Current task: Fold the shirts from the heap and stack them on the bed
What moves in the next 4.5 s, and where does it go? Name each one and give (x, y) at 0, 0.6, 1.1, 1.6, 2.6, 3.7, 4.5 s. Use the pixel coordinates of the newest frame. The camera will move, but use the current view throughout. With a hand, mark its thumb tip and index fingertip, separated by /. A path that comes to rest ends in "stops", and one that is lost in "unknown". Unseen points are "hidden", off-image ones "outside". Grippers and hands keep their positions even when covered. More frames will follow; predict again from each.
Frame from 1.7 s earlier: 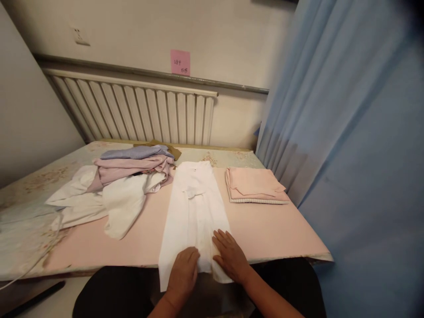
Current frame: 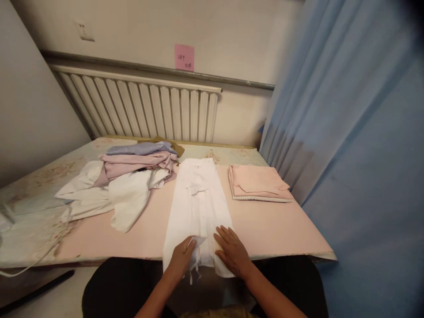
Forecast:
left hand: (196, 238)/(202, 237) (205, 249)/(206, 237) (204, 242)/(207, 226) stops

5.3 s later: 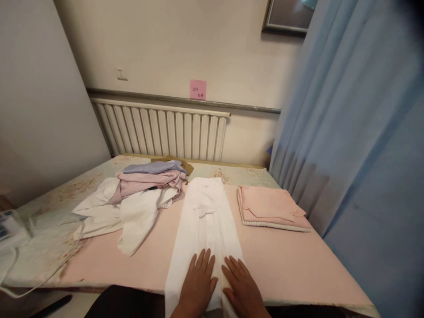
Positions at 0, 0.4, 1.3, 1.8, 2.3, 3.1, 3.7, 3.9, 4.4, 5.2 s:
left hand: (211, 275)/(216, 256) (210, 275)/(215, 256) (211, 275)/(216, 256) (210, 275)/(216, 256) (211, 275)/(216, 257) (210, 275)/(215, 256) (210, 276)/(215, 257) (210, 276)/(215, 257) (210, 277)/(215, 257) (198, 242)/(200, 228)

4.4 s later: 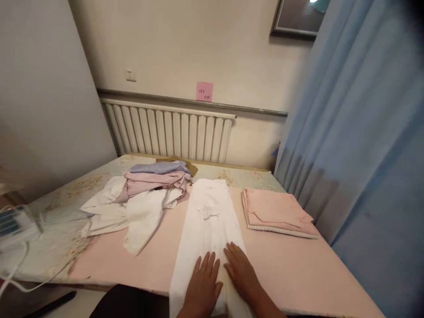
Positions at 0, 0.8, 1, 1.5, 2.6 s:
left hand: (215, 281)/(220, 260) (202, 244)/(205, 230) (203, 246)/(205, 230) (203, 245)/(205, 231) (202, 241)/(205, 231)
right hand: (228, 264)/(224, 250) (222, 256)/(219, 240) stops

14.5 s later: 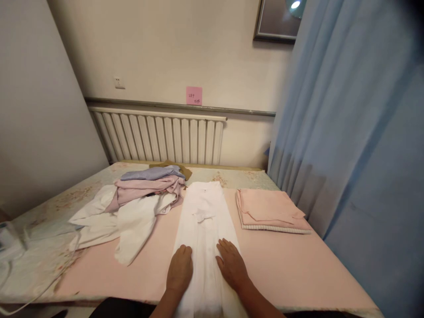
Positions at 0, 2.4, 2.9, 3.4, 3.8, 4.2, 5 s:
white shirt: (205, 238) (206, 247) (207, 249) (207, 250) (207, 256) (211, 266) (210, 233)
left hand: (187, 255)/(191, 259) (169, 276)/(168, 271) (167, 305)/(175, 292) (162, 295)/(179, 276) (168, 309)/(185, 289) (177, 301)/(181, 295) (185, 234)/(189, 243)

